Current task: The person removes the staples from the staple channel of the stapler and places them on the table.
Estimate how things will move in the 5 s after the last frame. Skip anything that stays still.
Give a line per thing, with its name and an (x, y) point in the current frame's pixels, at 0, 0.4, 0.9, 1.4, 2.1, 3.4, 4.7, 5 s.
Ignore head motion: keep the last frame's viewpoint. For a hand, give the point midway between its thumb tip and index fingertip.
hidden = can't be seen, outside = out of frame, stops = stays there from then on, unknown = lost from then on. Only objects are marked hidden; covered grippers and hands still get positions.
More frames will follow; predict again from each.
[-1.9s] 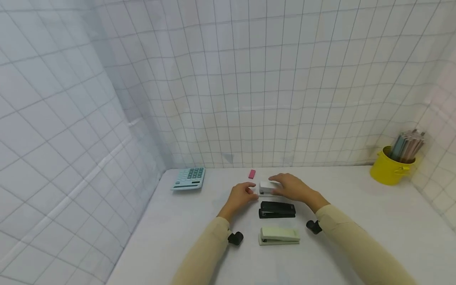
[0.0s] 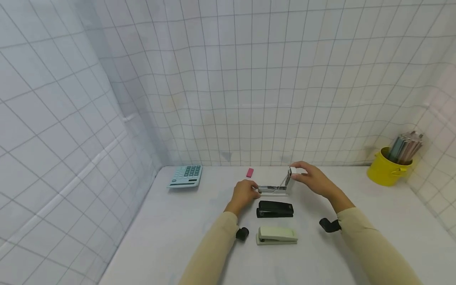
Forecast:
white stapler: (277, 188) (283, 189) (282, 190) (266, 191) (263, 191) (268, 190) (286, 195) (286, 195)
silver strip of staples: hidden hidden hidden hidden (266, 188) (271, 179) (311, 202) (311, 202)
left hand: (251, 192) (251, 192) (251, 192) (251, 192) (251, 192) (251, 193) (236, 203) (235, 205)
right hand: (284, 172) (304, 182) (298, 175) (263, 188) (259, 188) (266, 177) (306, 201) (306, 202)

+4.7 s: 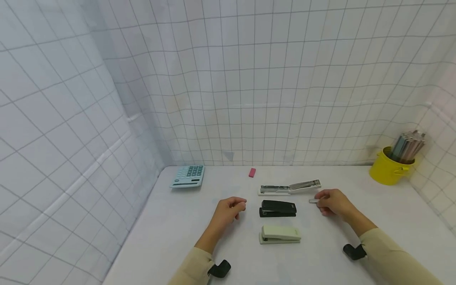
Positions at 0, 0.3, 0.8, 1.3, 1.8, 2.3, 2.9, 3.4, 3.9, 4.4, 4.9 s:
black stapler: (278, 208) (278, 208) (278, 208) (278, 208) (277, 210) (271, 209) (267, 207) (269, 206) (279, 208) (282, 210) (286, 209)
left hand: (238, 202) (238, 204) (245, 207) (251, 207) (255, 209) (256, 212) stops
right hand: (308, 201) (308, 201) (316, 188) (286, 184) (262, 194) (256, 203) (253, 209) (255, 207) (266, 198) (281, 194) (295, 194)

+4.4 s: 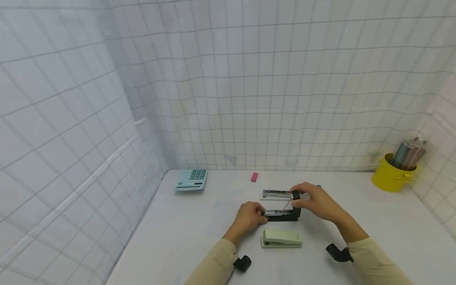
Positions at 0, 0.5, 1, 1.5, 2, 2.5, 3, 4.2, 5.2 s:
black stapler: (284, 214) (288, 213) (292, 214) (293, 214) (288, 217) (283, 216) (293, 213) stops
silver strip of staples: hidden hidden hidden hidden (271, 212) (271, 213) (269, 212) (319, 206) (323, 228)
right hand: (283, 197) (298, 198) (311, 204) (306, 202) (270, 211) (268, 214) (264, 210) (310, 207) (318, 229)

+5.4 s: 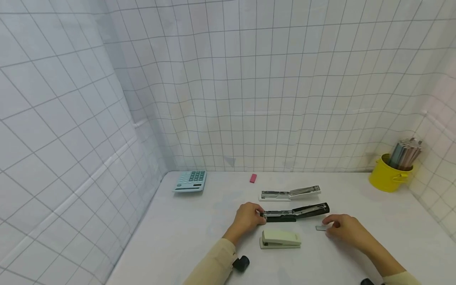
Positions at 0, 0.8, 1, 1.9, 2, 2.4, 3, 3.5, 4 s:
pale green stapler: (280, 239) (280, 239) (280, 239) (268, 237) (268, 237) (269, 236) (281, 239) (289, 239) (293, 239)
left hand: (257, 217) (248, 228) (252, 235) (257, 243) stops
right hand: (317, 227) (296, 217) (287, 217) (253, 239) (252, 240) (254, 238) (271, 227) (298, 222) (311, 226)

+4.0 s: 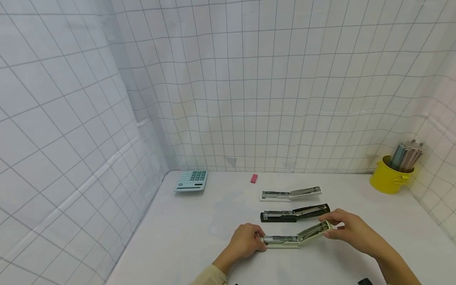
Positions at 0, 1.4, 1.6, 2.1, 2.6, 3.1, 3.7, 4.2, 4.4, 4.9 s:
pale green stapler: (294, 239) (294, 241) (286, 242) (298, 240) (305, 239) (306, 239) (305, 239) (305, 239) (306, 239) (295, 242)
silver strip of staples: hidden (269, 238) (269, 238) (269, 238) (269, 239) (269, 239) (267, 240) (266, 238) (266, 237) (323, 239)
right hand: (312, 226) (311, 230) (286, 230) (267, 237) (264, 244) (264, 239) (260, 237) (257, 236) (260, 235) (313, 239)

